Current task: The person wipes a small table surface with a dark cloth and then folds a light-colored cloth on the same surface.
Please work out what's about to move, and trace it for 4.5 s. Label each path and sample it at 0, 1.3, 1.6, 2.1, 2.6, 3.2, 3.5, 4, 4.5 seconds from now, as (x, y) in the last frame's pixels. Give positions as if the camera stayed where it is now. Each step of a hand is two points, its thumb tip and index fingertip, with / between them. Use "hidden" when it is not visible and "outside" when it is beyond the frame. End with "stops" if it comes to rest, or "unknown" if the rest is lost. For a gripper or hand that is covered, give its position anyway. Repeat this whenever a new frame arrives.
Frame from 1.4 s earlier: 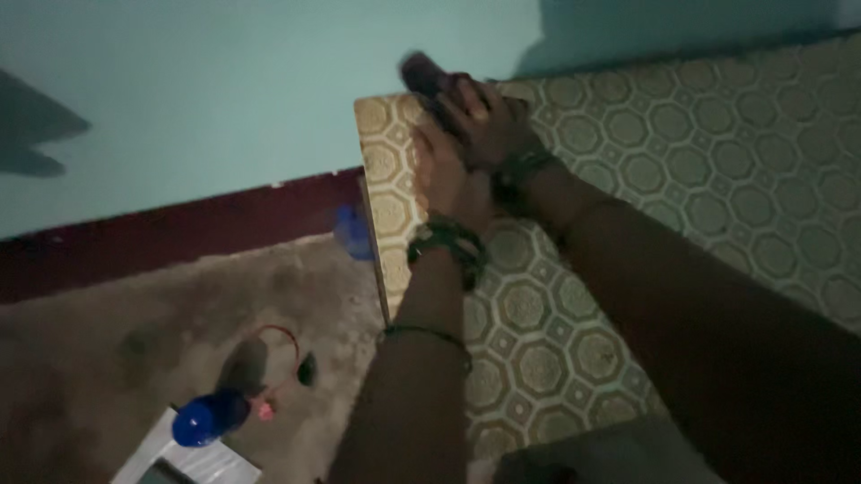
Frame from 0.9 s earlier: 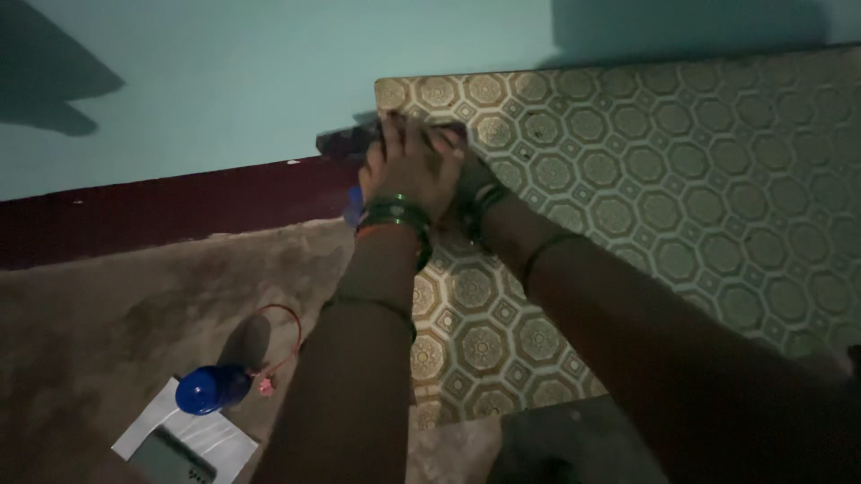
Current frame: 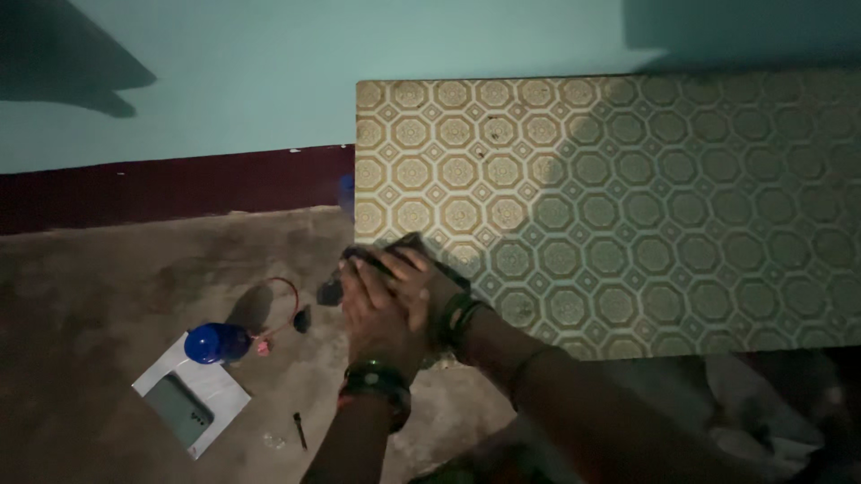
dark cloth: (377, 263) (522, 277) (425, 284) (405, 292) (551, 268) (702, 214) (761, 204) (811, 236) (638, 224)
left hand: (424, 292)/(354, 260) (598, 363)/(553, 288) (504, 334)/(442, 281) (504, 300)/(420, 282) (668, 290)/(573, 256) (829, 267)/(728, 212) outside/(791, 212) outside (731, 304)/(672, 235)
right hand: (373, 317)/(351, 271) (534, 299)/(553, 253) (448, 322)/(446, 280) (445, 329)/(428, 288) (583, 314)/(576, 266) (715, 279)/(724, 222) (771, 265)/(797, 214) (807, 291)/(845, 259) (646, 311)/(670, 246)

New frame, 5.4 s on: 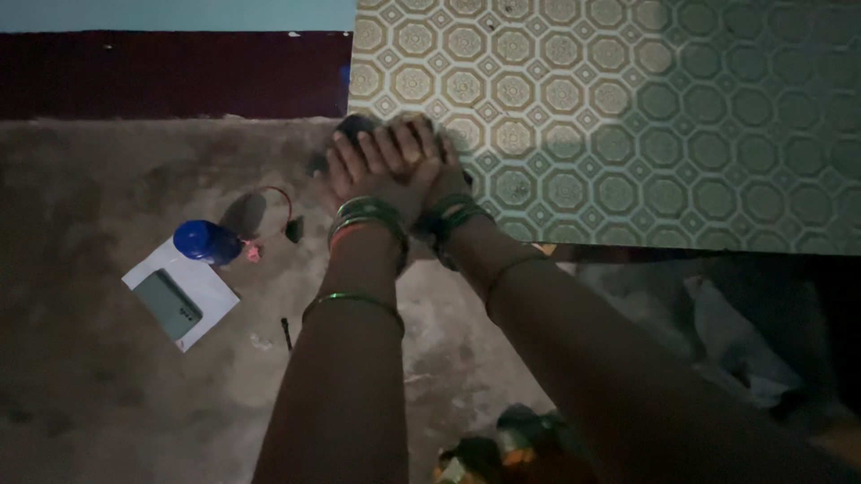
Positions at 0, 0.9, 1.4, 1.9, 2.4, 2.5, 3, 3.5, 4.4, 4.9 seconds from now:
dark cloth: (374, 133) (543, 194) (689, 132) (800, 112) outside outside outside outside outside (749, 460)
left hand: (438, 164)/(368, 127) (654, 213)/(560, 187) (836, 183)/(736, 131) outside/(841, 114) outside outside outside outside outside outside
right hand: (377, 193)/(369, 132) (582, 249)/(574, 194) (705, 216)/(718, 153) (797, 205)/(830, 134) outside outside outside outside outside outside

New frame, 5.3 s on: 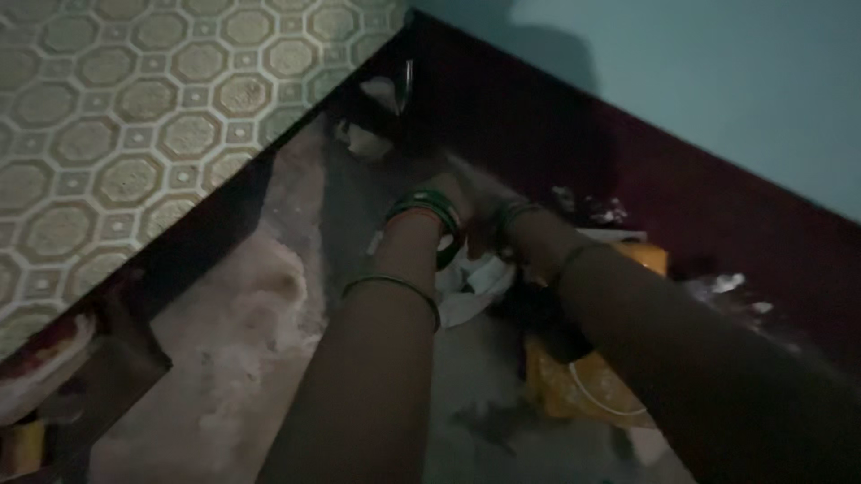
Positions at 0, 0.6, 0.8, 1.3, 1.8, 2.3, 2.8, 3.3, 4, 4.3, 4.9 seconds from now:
white striped cloth: (471, 282) (494, 283) (475, 250) (370, 181) outside outside (141, 184) outside outside outside outside
left hand: (469, 203)/(462, 199) (461, 202)/(459, 198) (458, 188)/(456, 182) (340, 58)/(317, 73) outside outside outside outside outside outside outside
right hand: (474, 256)/(476, 244) (471, 259)/(474, 247) (471, 221)/(474, 208) (398, 91)/(410, 60) (34, 168)/(51, 79) outside outside outside outside outside outside

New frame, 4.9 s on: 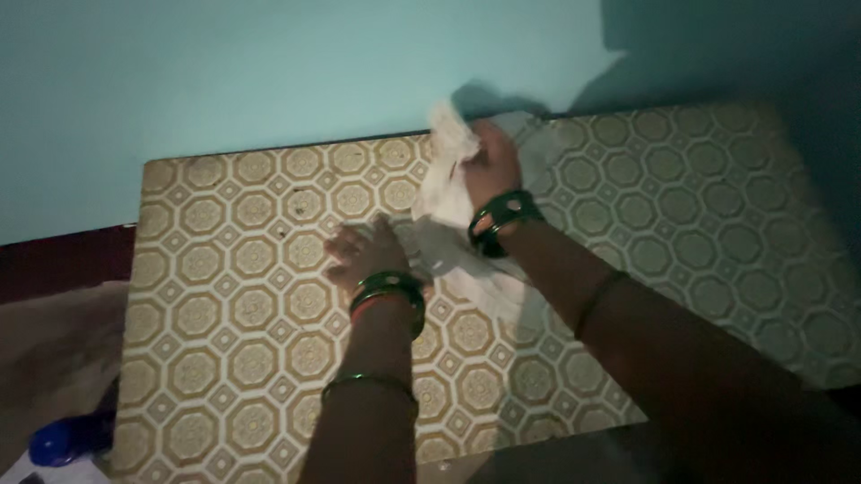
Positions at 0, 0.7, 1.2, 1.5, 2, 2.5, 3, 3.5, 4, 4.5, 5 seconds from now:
white striped cloth: (471, 208) (329, 225) (369, 167) (357, 185) (294, 182) (311, 191) (332, 246) (337, 301) (295, 356) (302, 382) (431, 379)
left hand: (410, 268)/(376, 216) (313, 314)/(275, 248) (341, 391)/(301, 271) (332, 401)/(296, 277) (343, 387)/(302, 272) (354, 384)/(308, 271) (358, 378)/(292, 298) (332, 389)/(305, 343) (306, 452)/(264, 405) outside/(291, 465) (511, 470)/(441, 437)
right hand: (474, 159)/(469, 131) (331, 320)/(308, 275) (331, 207)/(338, 174) (352, 230)/(336, 198) (279, 232)/(266, 195) (318, 245)/(284, 217) (322, 313)/(305, 281) (334, 406)/(327, 360) (299, 469)/(288, 419) (349, 454)/(338, 444) (486, 469)/(459, 442)

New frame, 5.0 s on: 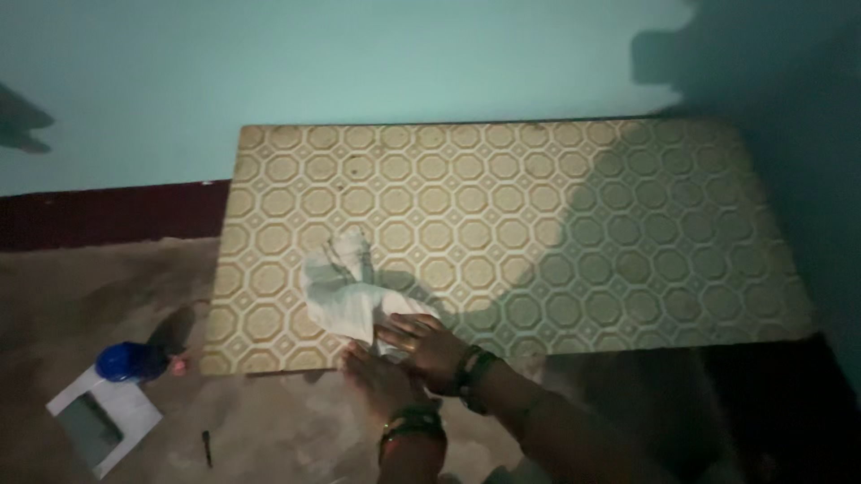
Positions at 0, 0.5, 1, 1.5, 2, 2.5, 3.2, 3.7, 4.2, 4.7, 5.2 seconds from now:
white striped cloth: (363, 298) (482, 274) (613, 215) (468, 152) (467, 122) (569, 112) (623, 239) (470, 198) (320, 146) (284, 149) (229, 170)
left hand: (421, 377)/(366, 343) (551, 378)/(491, 328) (527, 283)/(486, 234) (448, 258)/(390, 183) (445, 225)/(394, 150) (447, 227)/(395, 150) (460, 240)/(428, 159) (392, 244)/(361, 201) (238, 222)/(201, 210) (248, 234)/(209, 231) (220, 233)/(159, 230)
right hand: (399, 372)/(381, 351) (526, 360)/(513, 350) (600, 252)/(595, 235) (449, 204)/(438, 169) (446, 158)/(443, 127) (526, 120)/(550, 92) (562, 231)/(601, 217) (413, 217)/(434, 190) (290, 181)/(294, 147) (255, 173)/(255, 141) (223, 213)/(182, 194)

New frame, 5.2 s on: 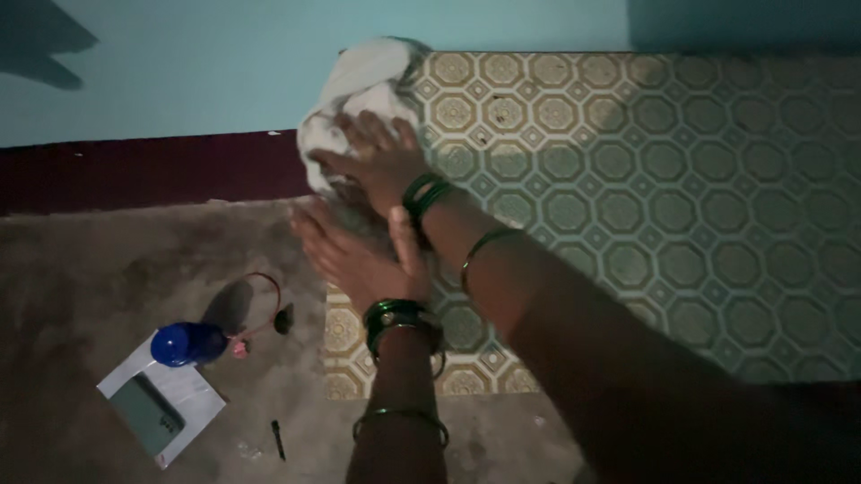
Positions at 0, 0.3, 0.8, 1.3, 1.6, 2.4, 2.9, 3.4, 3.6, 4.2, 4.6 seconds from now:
white striped cloth: (366, 114) (343, 146) (398, 234) (582, 242) (725, 224) outside outside outside (815, 99) (704, 47) (791, 13)
left hand: (395, 211)/(307, 201) (331, 192)/(294, 187) (447, 279)/(370, 298) (659, 317)/(576, 319) (801, 310)/(708, 296) outside/(858, 248) (745, 268)/(670, 169) (744, 295)/(666, 165) (722, 294)/(651, 169) (694, 289)/(612, 177) (659, 291)/(585, 178)
right hand: (354, 173)/(306, 147) (339, 239)/(318, 191) (415, 317)/(388, 283) (611, 339)/(585, 307) (736, 331)/(722, 286) outside (842, 235)/outside (794, 170)/(850, 104) (699, 140)/(731, 91) (635, 113)/(649, 61) (737, 47)/outside

